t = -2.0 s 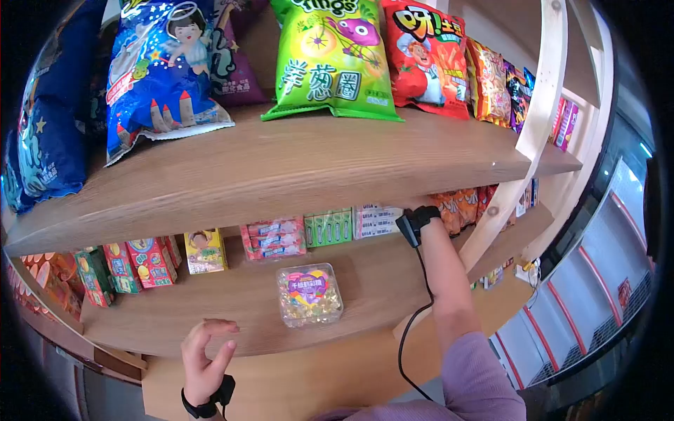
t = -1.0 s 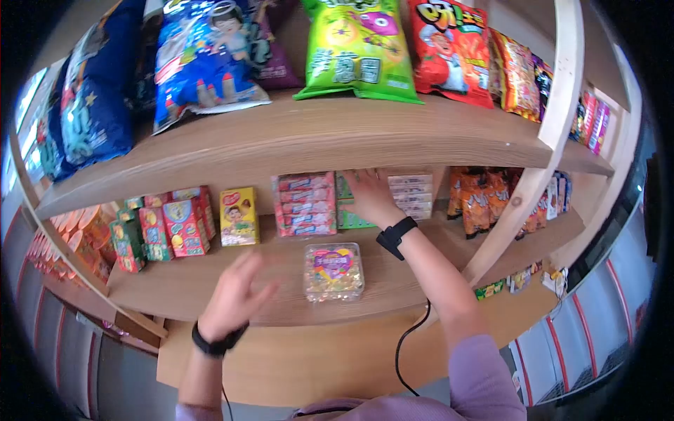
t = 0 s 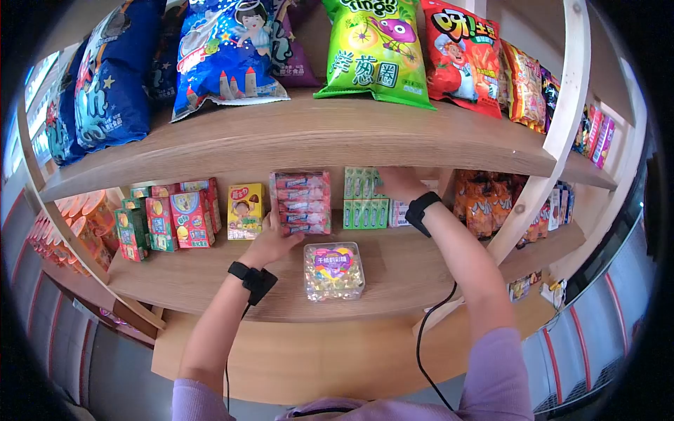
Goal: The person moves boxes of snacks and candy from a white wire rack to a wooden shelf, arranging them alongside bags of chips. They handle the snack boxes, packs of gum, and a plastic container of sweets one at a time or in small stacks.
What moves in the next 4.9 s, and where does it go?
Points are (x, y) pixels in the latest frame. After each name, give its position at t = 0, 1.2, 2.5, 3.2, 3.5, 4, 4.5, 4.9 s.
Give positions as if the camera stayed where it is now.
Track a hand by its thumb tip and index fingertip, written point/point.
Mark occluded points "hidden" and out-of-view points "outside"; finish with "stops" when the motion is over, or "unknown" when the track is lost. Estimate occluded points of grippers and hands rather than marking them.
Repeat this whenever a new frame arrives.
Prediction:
green gum multipack: (365, 199) (336, 188) (335, 182) (353, 189) (397, 191) (412, 196) stops
white UHA candy box: (405, 207) (413, 204) (367, 207) stops
left hand: (302, 236)/(271, 197) (320, 184)/(310, 169) (311, 167)/(301, 148) (337, 173)/(327, 155) (362, 171)/(358, 157) (298, 281)/(298, 256) (300, 319)/(280, 282) (326, 307)/(323, 270)
right hand: (378, 190)/(375, 160) (412, 202)/(427, 173) (377, 191)/(380, 186) (402, 173)/(405, 163) (416, 188)/(414, 182) (426, 196)/(425, 190) (419, 201)/(433, 190) (418, 210)/(420, 206)

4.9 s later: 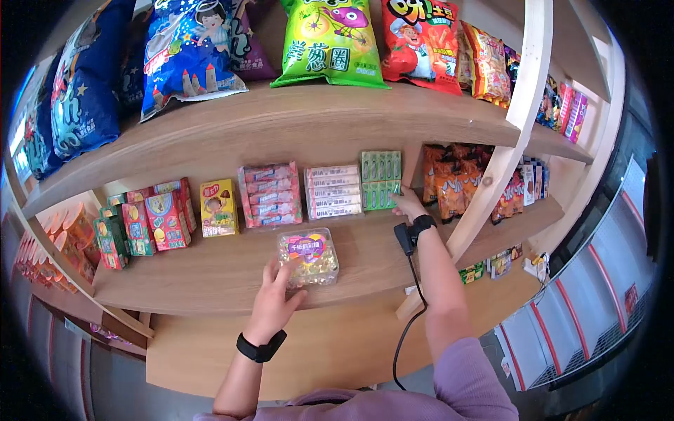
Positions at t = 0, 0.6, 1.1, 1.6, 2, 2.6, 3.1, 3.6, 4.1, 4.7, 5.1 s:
clear plastic tub of sweets: (309, 257) (353, 251) (368, 252) (364, 256) (363, 259) (278, 260) stops
left hand: (303, 294)/(295, 257) (347, 282)/(347, 255) (358, 285)/(357, 257) (366, 288)/(348, 259) (361, 289)/(345, 262) (273, 284)/(255, 262) (269, 288)/(248, 257) (271, 289)/(253, 256) (271, 290)/(256, 259) (272, 293)/(248, 255) (279, 295)/(262, 247)
right hand: (388, 193)/(390, 189) (373, 273)/(381, 246) (385, 281)/(399, 252) (379, 297)/(391, 259) (386, 295)/(397, 254) (284, 293)/(292, 252) (379, 184)/(387, 173) (384, 183)/(386, 176) (387, 189)/(391, 182) (395, 189)/(407, 178) (394, 196)/(408, 184)

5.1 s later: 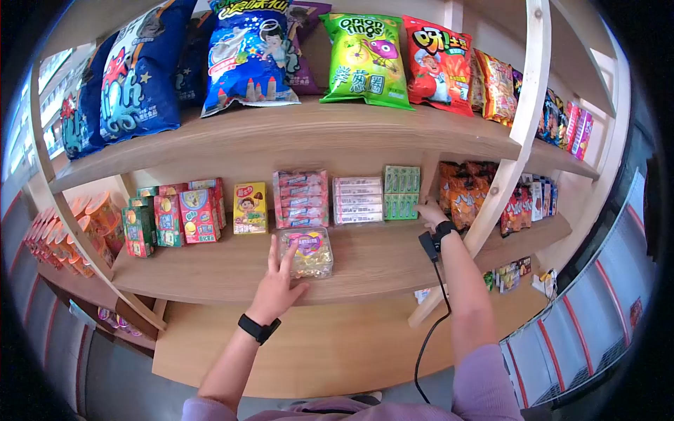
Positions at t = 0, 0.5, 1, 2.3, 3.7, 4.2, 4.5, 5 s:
green gum multipack: (401, 193) (402, 193) (402, 194) (334, 207) (292, 236) (296, 249) (297, 239) (298, 247)
clear plastic tub of sweets: (306, 254) (306, 252) (306, 252) (325, 259) (316, 290) (291, 305) (300, 305) (291, 307)
left hand: (306, 287)/(295, 242) (301, 283)/(297, 251) (300, 282)/(298, 256) (314, 287)/(317, 268) (315, 323)/(296, 267) (291, 342)/(266, 284) (297, 341)/(274, 284) (294, 342)/(265, 285)
right hand: (412, 207)/(425, 197) (407, 207)/(417, 198) (405, 206)/(412, 197) (340, 220)/(342, 202) (303, 227)/(287, 206) (303, 241)/(289, 227) (306, 229)/(295, 215) (301, 238)/(298, 208)

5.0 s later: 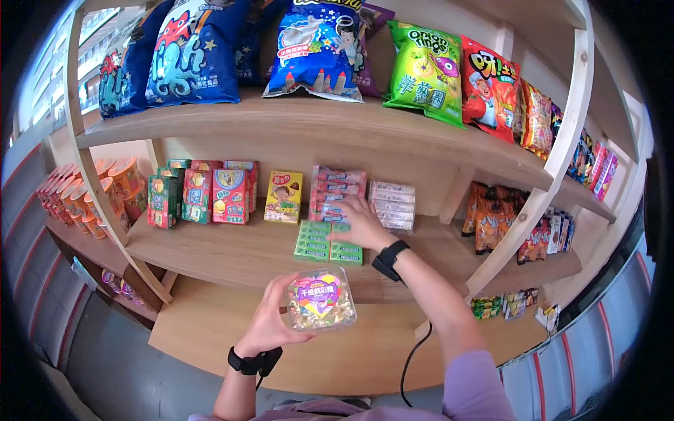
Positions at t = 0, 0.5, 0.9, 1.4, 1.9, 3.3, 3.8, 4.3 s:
green gum multipack: (329, 242) (325, 243) (329, 219) (330, 219) (332, 220) (313, 247) (315, 248) (328, 249)
clear plastic tub of sweets: (319, 300) (305, 301) (310, 300) (319, 292) (352, 275) (387, 257) stops
left hand: (316, 335)/(297, 275) (300, 336)/(283, 278) (302, 335)/(285, 274) (311, 326)/(296, 267) (339, 304)/(335, 250) (351, 291)/(336, 250) (345, 291)/(339, 254) (359, 292)/(353, 257)
right hand: (333, 234)/(335, 204) (339, 268)/(335, 220) (341, 248)/(338, 206) (345, 246)/(345, 196) (366, 235)/(373, 208) (401, 250)/(398, 245) (396, 247)/(401, 243) (412, 254)/(415, 249)

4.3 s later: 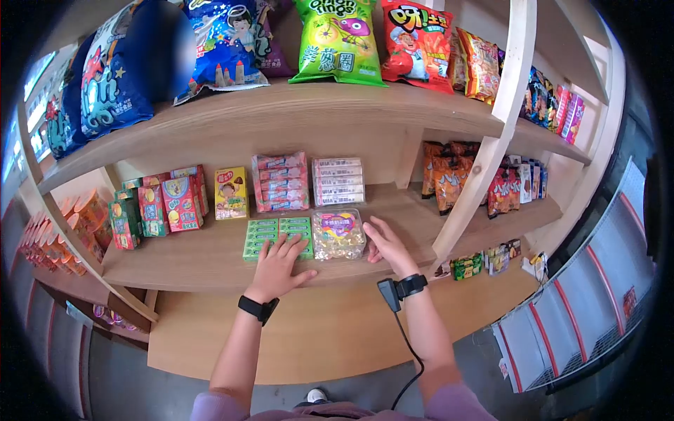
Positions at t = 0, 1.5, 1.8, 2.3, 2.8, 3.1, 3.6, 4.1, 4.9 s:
stack of red snack pouches: hidden hidden hidden (633, 299) (629, 303) (630, 303) (635, 282) (595, 301) outside
left hand: (315, 274)/(303, 241) (603, 316)/(605, 309) (630, 300)/(631, 298) (633, 292)/(630, 288) (630, 296)/(628, 297) (632, 297)/(629, 298) (636, 276)/(633, 277) (594, 309)/(589, 301) outside
right hand: (362, 227)/(370, 220) (586, 376)/(586, 373) unknown

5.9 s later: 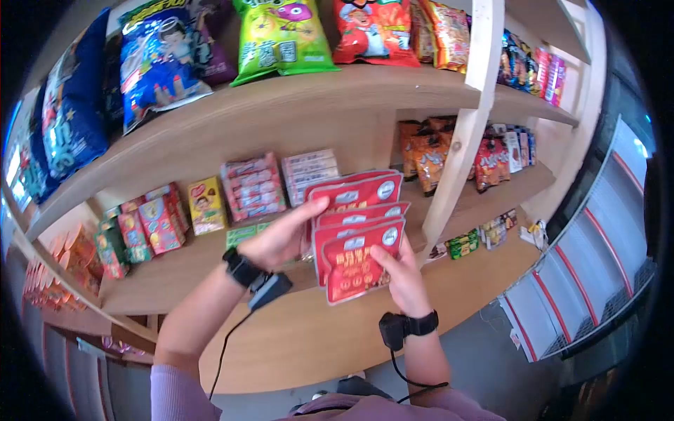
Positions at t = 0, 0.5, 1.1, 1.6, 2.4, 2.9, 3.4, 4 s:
stack of red snack pouches: (356, 234) (372, 169) (371, 182) (362, 177) (363, 177) (362, 184) stops
left hand: (324, 197)/(344, 203) (351, 149)/(354, 139) (360, 150)/(361, 143) (344, 146)/(344, 136) (346, 179)/(350, 153) (333, 202)/(343, 170) (338, 214)/(355, 188) (298, 258)/(307, 226)
right hand: (374, 246)/(381, 223) (382, 169)/(384, 164) (379, 183)/(385, 179) (372, 181)/(375, 174) (374, 184)/(375, 176) (371, 207)/(386, 169) (370, 230)/(363, 212) (379, 227)/(376, 202)

